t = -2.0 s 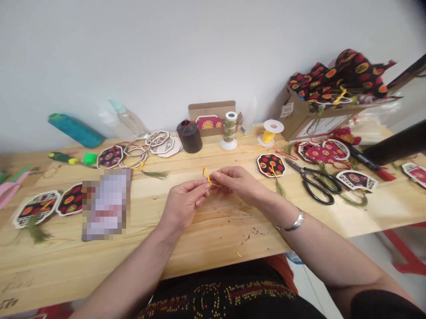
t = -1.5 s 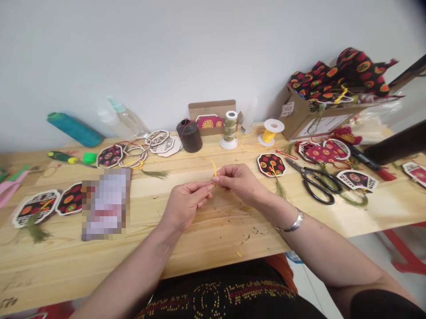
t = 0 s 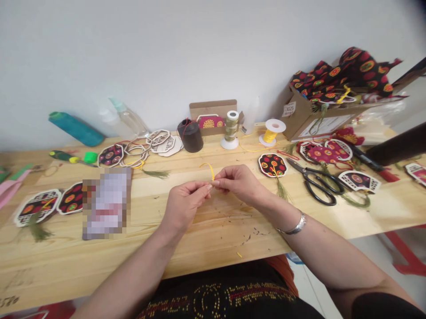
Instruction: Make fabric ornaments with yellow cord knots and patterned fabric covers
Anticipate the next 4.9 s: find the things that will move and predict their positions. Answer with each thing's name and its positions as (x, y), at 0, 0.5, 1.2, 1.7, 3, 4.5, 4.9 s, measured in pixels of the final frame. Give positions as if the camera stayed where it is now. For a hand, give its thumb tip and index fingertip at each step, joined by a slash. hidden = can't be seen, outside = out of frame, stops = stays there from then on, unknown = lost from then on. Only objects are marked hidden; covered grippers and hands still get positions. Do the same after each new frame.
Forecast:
right hand: (208, 184)/(216, 186) (213, 179)/(216, 185) (215, 178)/(216, 182) (216, 181)/(216, 185) stops

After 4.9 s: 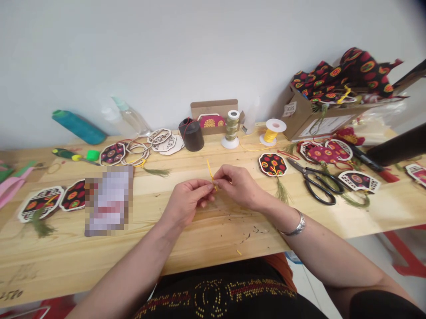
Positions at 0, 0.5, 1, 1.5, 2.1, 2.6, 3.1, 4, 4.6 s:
left hand: (217, 186)/(215, 187) (215, 187)/(217, 187) (211, 182)/(211, 183) (210, 181)/(210, 182) (209, 179)/(208, 179) (210, 181)/(206, 184) (210, 179)/(208, 182) (213, 179)/(213, 184) (215, 186)/(218, 191)
right hand: (217, 181)/(216, 184) (217, 182)/(214, 185) (218, 179)/(214, 183) (216, 178)/(212, 180) (213, 182)/(213, 186) (211, 188)/(215, 195) (211, 187)/(213, 190) (218, 173)/(217, 181) (212, 181)/(217, 186)

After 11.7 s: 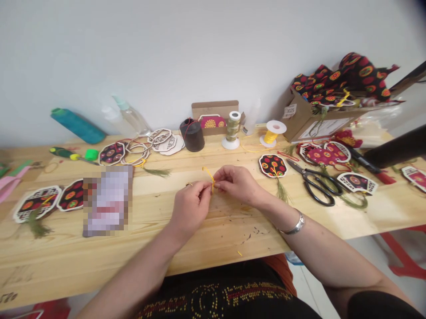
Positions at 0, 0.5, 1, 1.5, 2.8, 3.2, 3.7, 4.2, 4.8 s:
short yellow cord: (212, 181) (213, 179) (210, 174) (209, 178) (205, 176) stops
left hand: (209, 187)/(214, 188) (209, 186)/(215, 185) (211, 185)/(214, 190) (213, 184)/(215, 185) (208, 180)/(208, 179) (210, 180)/(210, 180) (210, 179)/(209, 176) (211, 179)/(208, 178) (211, 179)/(209, 180)
right hand: (216, 184)/(214, 183) (217, 182)/(219, 177) (221, 181)/(210, 186) (221, 183)/(211, 187) (213, 180)/(210, 180) (215, 180)/(213, 185) (211, 183)/(209, 187) (207, 182)/(213, 191) (213, 177)/(217, 184)

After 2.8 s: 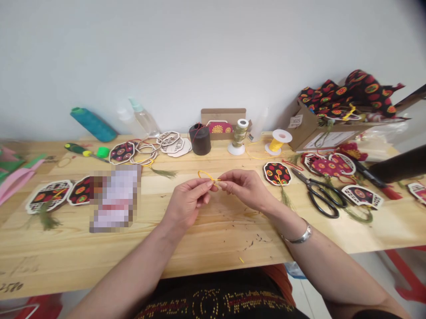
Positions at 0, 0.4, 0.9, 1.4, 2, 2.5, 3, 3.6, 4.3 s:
short yellow cord: (212, 179) (212, 179) (211, 178) (211, 178) (213, 180) (217, 183) stops
left hand: (215, 183)/(215, 183) (217, 183)/(216, 184) (217, 183)/(216, 179) (218, 183)/(214, 182) (218, 183)/(216, 183) (221, 188)/(221, 188) (223, 190)/(222, 190) stops
right hand: (220, 183)/(216, 184) (222, 184)/(219, 188) (218, 186)/(215, 190) (215, 186)/(219, 195) (220, 181)/(223, 188) stops

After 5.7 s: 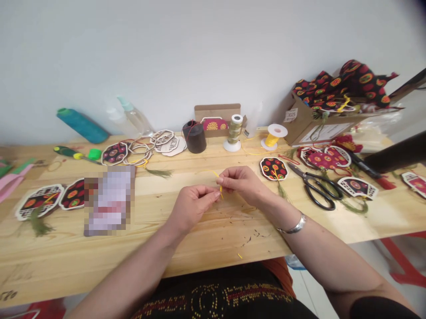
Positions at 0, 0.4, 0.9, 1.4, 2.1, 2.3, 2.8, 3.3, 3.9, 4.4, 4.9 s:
short yellow cord: (220, 184) (219, 183) (221, 177) (227, 176) (215, 182) (217, 176) (216, 177) (215, 177) (214, 177) (214, 179) (213, 181)
left hand: (221, 193)/(221, 200) (217, 189)/(218, 193) (217, 190)/(217, 195) (219, 192)/(219, 197) (216, 187)/(217, 189) (216, 188)/(217, 192) (216, 188)/(217, 191) (216, 187)/(217, 191) (216, 186)/(217, 189) (217, 187)/(217, 191) (217, 189)/(218, 194)
right hand: (215, 181)/(220, 187) (217, 172)/(224, 182) (212, 183)/(221, 186) (237, 151)/(241, 159) (213, 184)/(216, 189) (214, 182)/(219, 187) (212, 187)/(218, 189) (211, 191)/(214, 186) (213, 184)/(215, 184) (214, 187)/(215, 182) (213, 181)/(217, 189)

